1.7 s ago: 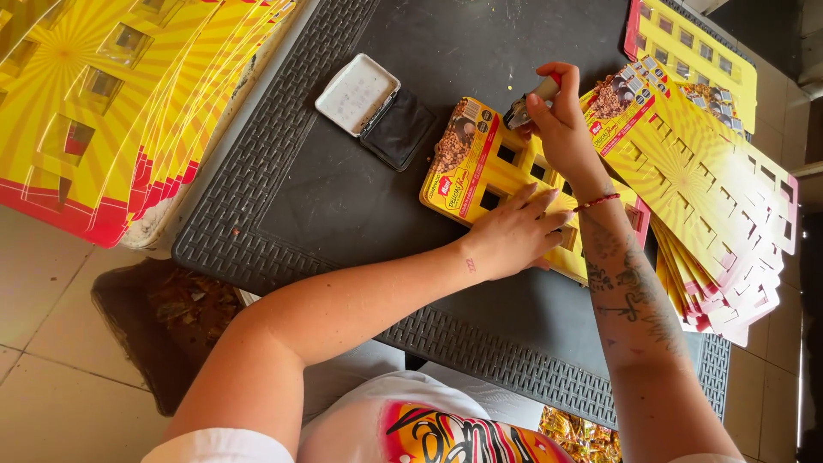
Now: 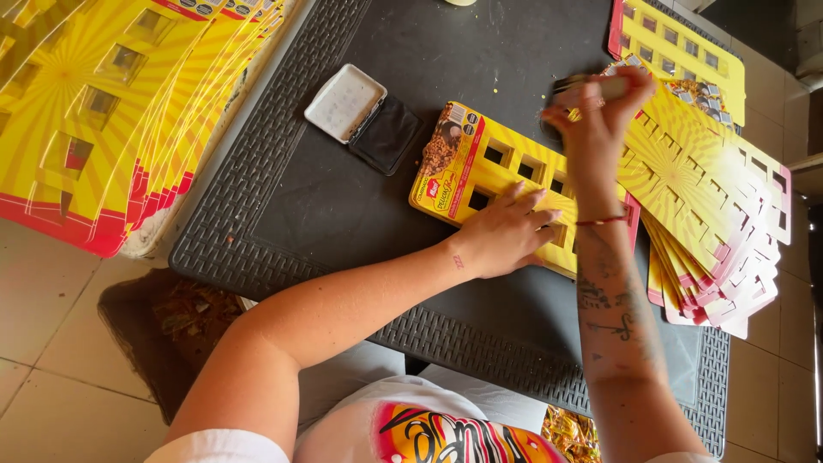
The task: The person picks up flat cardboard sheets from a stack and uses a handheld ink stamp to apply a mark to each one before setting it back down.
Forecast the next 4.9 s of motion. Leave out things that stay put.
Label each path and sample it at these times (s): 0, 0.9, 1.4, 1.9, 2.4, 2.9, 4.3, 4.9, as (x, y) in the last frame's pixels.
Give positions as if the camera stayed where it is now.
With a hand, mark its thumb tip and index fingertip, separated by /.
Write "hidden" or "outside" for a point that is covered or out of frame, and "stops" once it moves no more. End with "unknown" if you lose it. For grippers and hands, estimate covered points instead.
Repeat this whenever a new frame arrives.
handheld ink stamp with red knob: (589, 90) hidden hidden outside (778, 101) (426, 103) (522, 105) (503, 106)
yellow cardboard sheet with square holes: (521, 190) (675, 161) stops
left hand: (539, 257)/(551, 231) (631, 222)/(653, 194) (642, 200)/(646, 194) (644, 189)/(638, 201) (497, 144)/(508, 27) (383, 182)/(383, 48) (495, 227)/(513, 224) (496, 223)/(511, 221)

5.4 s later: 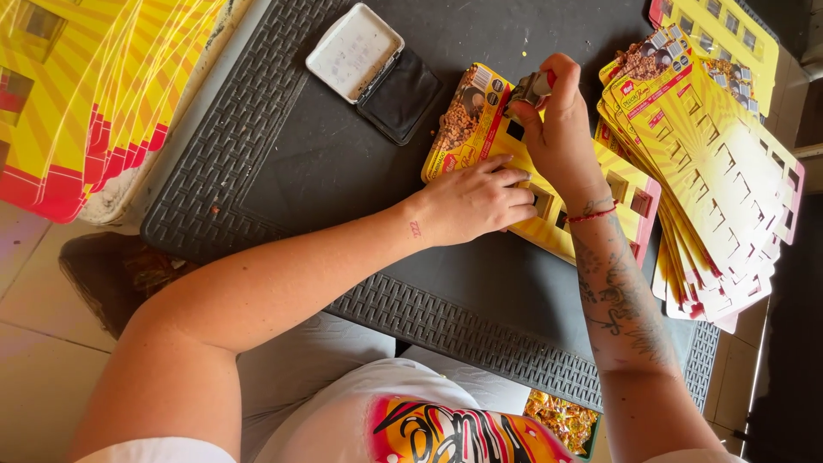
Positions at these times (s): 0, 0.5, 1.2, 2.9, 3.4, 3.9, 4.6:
handheld ink stamp with red knob: (530, 91) (530, 92) (527, 88) hidden hidden hidden (420, 101)
yellow cardboard sheet with square holes: (540, 167) (540, 167) (540, 167) (622, 164) (697, 154) (707, 156) (707, 156)
left hand: (513, 207)/(528, 207) (511, 207)/(528, 208) (511, 208)/(530, 207) (572, 228)/(589, 201) (654, 170)/(672, 155) (480, 133)/(552, 0) (393, 152)/(406, 2)

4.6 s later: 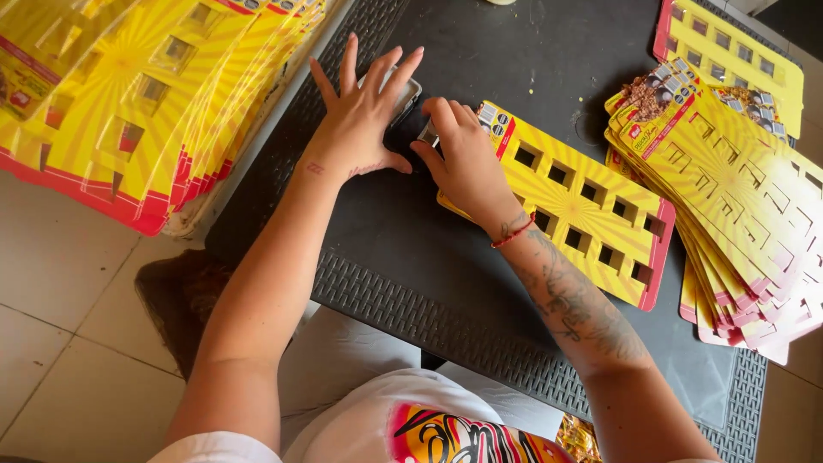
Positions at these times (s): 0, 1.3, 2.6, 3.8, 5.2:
handheld ink stamp with red knob: (431, 130) (536, 111) (530, 115) hidden (428, 97)
yellow cardboard sheet with square holes: (558, 205) (558, 205) (558, 205) (659, 163) (709, 178)
left hand: (411, 176)/(417, 54) (512, 224)/(535, 222) (509, 223)/(535, 220) (622, 220)/(646, 199) (418, 174)/(398, 51)
right hand: (420, 143)/(429, 117) (525, 122)/(546, 94) (516, 125)/(540, 100) unknown

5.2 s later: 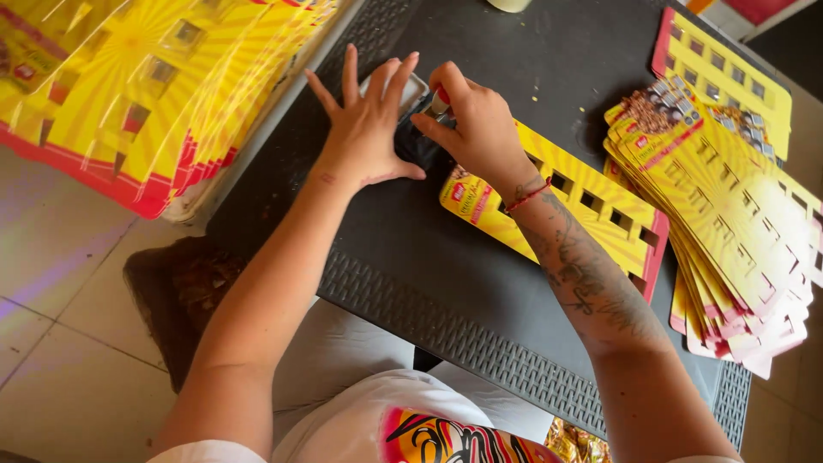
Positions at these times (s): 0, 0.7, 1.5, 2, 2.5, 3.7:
handheld ink stamp with red knob: (440, 103) (569, 91) (558, 112) (543, 112) (539, 116) (537, 120)
left hand: (424, 178)/(412, 56) (505, 222)/(500, 182) (539, 233)/(544, 234) (537, 233)/(542, 233) stops
right hand: (418, 120)/(441, 100) (549, 92)/(573, 80) (562, 105)/(573, 87) (539, 111)/(556, 86) (528, 122)/(551, 95) (520, 129)/(547, 104)

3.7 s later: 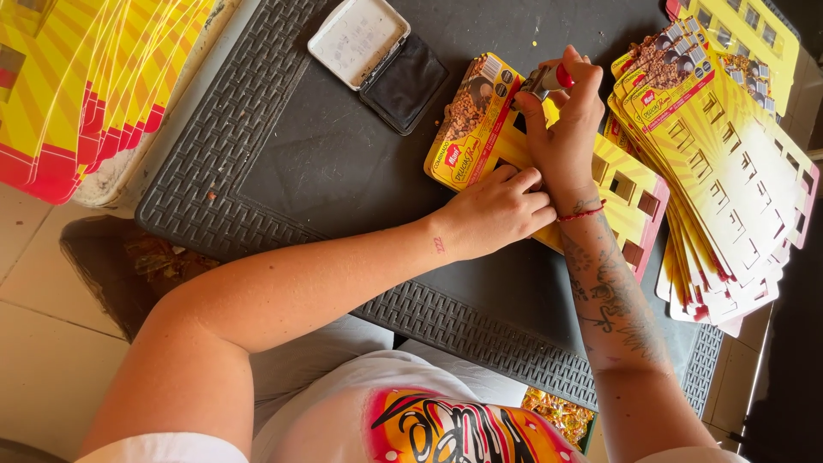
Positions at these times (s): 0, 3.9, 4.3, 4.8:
handheld ink stamp with red knob: (547, 81) hidden (574, 62) (428, 57)
yellow cardboard sheet with square holes: (545, 165) (567, 190) (561, 166) (546, 157)
left hand: (532, 208)/(538, 212) (507, 247)/(561, 218) (524, 237)/(561, 197) (526, 227)/(523, 202)

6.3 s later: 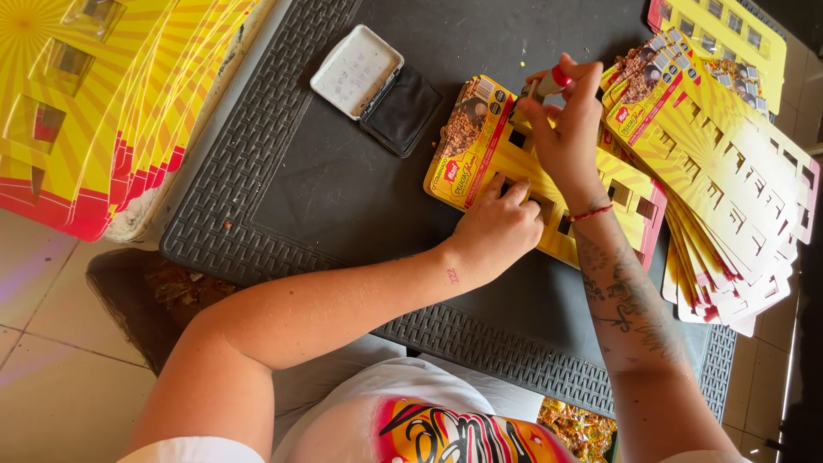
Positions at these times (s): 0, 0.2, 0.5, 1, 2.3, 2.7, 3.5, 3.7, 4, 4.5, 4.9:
handheld ink stamp with red knob: (543, 87) (540, 94) (534, 93) (535, 93) hidden outside (422, 114) (549, 66) (553, 82) (542, 85) (529, 97)
yellow cardboard sheet with square holes: (545, 177) (545, 177) (545, 177) (545, 177) (692, 131) (695, 155) stops
left hand: (514, 221)/(524, 227) (519, 218)/(525, 226) (517, 217)/(524, 225) (515, 217)/(522, 225) (663, 174)/(666, 161) (631, 181)/(668, 147) (406, 165)/(394, 27) (461, 190)/(456, 114) (518, 241)/(530, 227) (519, 222)/(519, 228) (521, 220)/(521, 227)
right hand: (523, 98)/(558, 76) (518, 108)/(551, 88) (509, 107)/(543, 79) (512, 107)/(545, 80) unknown

